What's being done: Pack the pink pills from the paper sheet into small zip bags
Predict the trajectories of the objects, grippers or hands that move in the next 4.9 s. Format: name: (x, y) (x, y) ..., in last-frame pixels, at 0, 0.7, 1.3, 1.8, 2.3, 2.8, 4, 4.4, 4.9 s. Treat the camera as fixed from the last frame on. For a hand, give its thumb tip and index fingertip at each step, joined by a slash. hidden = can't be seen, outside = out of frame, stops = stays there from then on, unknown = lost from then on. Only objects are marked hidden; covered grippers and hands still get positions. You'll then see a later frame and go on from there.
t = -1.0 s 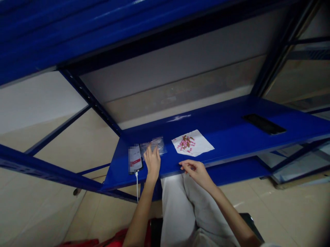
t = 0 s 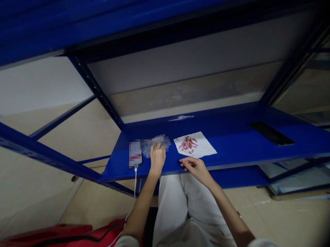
small clear zip bag: (160, 144) (179, 159) (174, 157) (173, 160) (180, 162) (171, 166) (178, 165) (179, 154) (180, 151)
left hand: (163, 148)/(166, 146) (173, 164)/(177, 161) (174, 170)/(174, 172) (179, 168)/(179, 177) (180, 167)/(180, 177) (175, 165)/(175, 177) (180, 167)/(181, 169) (182, 157)/(180, 147) (183, 154)/(182, 145)
right hand: (183, 161)/(180, 162) (181, 159)/(179, 157) (176, 162)/(177, 165) (181, 169)/(180, 172) (183, 173)/(183, 177) (179, 170)/(177, 172) (183, 165)/(178, 162) (191, 149)/(190, 149) (193, 150)/(193, 149)

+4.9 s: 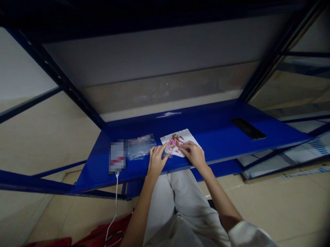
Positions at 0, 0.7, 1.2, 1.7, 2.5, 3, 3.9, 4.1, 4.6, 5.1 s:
right hand: (180, 148)/(180, 147) (170, 147)/(169, 145) (185, 145)/(186, 144) (183, 145)/(184, 145) (185, 143)/(185, 141) (185, 143)/(185, 143) (175, 144)/(172, 143) (182, 146)/(180, 145) (180, 149)/(179, 149) (168, 150)/(166, 148)

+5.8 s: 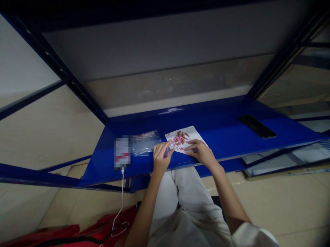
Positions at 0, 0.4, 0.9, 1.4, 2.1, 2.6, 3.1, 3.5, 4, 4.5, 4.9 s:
small clear zip bag: (168, 150) (171, 149) (172, 148) (172, 148) (172, 151) (168, 153) (171, 155) (172, 154) (175, 156) (172, 153) (166, 147)
left hand: (173, 149)/(171, 141) (175, 150)/(172, 141) (176, 150)/(174, 142) (176, 150)/(174, 142) (177, 150)/(177, 143) (162, 144)/(169, 147) (168, 145)/(171, 146) (168, 145)/(171, 146) (170, 147)/(174, 147) (168, 147)/(170, 144) (170, 154)/(171, 148)
right hand: (187, 152)/(185, 151) (186, 147)/(185, 146) (182, 142)/(180, 140) (183, 142)/(184, 142) (175, 148)/(173, 147) (171, 147)/(170, 145) (175, 146)/(174, 146) (176, 145)/(174, 145) (175, 147)/(175, 146) (176, 146)/(177, 140) (170, 151)/(167, 144)

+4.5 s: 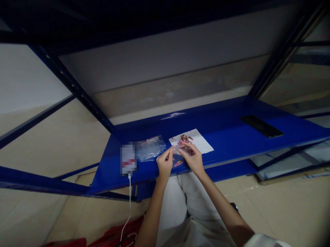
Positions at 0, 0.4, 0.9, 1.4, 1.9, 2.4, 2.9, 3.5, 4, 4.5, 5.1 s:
small clear zip bag: (177, 157) (171, 151) (174, 165) (176, 163) (175, 164) (174, 165) (175, 165) (174, 169) (174, 164) (174, 152) (175, 150)
left hand: (172, 151)/(174, 147) (175, 158)/(175, 152) (168, 153)/(168, 152) (170, 154)/(171, 154) (170, 155)/(171, 156) (171, 155)/(171, 157) (172, 155)/(172, 156) (172, 156)/(174, 158) (168, 151)/(168, 153) (169, 143)/(166, 140) (180, 158)/(181, 150)
right hand: (180, 149)/(181, 144) (174, 154)/(172, 148) (175, 154)/(173, 153) (177, 153)/(175, 153) (175, 153)/(176, 156) (175, 156)/(174, 157) (176, 154)/(177, 158) (174, 157)/(177, 161) (205, 142)/(201, 135) (212, 143)/(207, 135) (208, 144)/(205, 137)

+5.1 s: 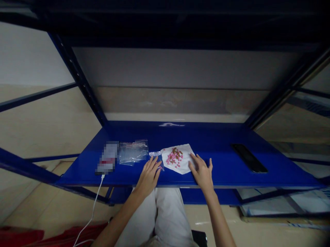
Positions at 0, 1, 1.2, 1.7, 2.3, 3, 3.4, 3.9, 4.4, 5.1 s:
small clear zip bag: hidden (143, 146) (143, 147) (141, 146) (158, 208) (145, 231) (141, 237) (153, 223) (152, 211) (143, 199)
left hand: (159, 170)/(163, 162) (146, 155)/(148, 155) (146, 154)/(147, 151) (143, 155)/(147, 151) (148, 228)/(154, 230) (128, 246)/(139, 245) (139, 236)/outside (156, 233)/(153, 237) (155, 215)/(154, 222) (142, 196)/(147, 206)
right hand: (190, 163)/(190, 155) (190, 163)/(191, 156) (190, 163)/(191, 156) (191, 163)/(192, 157) (165, 196)/(164, 194) (152, 242)/(154, 241) (140, 246)/(139, 237) (147, 228)/(149, 232) (151, 212)/(152, 213) (142, 204)/(144, 201)

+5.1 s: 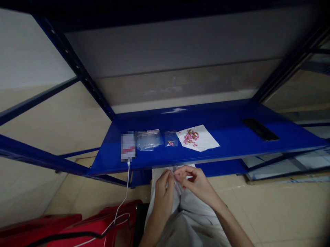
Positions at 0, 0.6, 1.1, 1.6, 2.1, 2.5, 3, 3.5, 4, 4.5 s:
small clear zip bag: (175, 174) (173, 166) (178, 164) (185, 163) (181, 149) (179, 146) stops
left hand: (173, 172)/(178, 179) (177, 168)/(179, 173) (176, 167)/(177, 172) (187, 169)/(188, 168) (184, 151)/(184, 142) (184, 147)/(183, 139) (181, 146)/(182, 140) (180, 144)/(181, 140) (181, 145)/(181, 142) (180, 145)/(182, 142)
right hand: (176, 177)/(175, 176) (181, 170)/(175, 168) (185, 167)/(182, 166) (187, 166)/(182, 167) (193, 146)/(191, 145) (197, 144)/(197, 145) (182, 144)/(182, 143) (190, 139)/(187, 137) (196, 144)/(196, 143) (183, 145)/(182, 144)

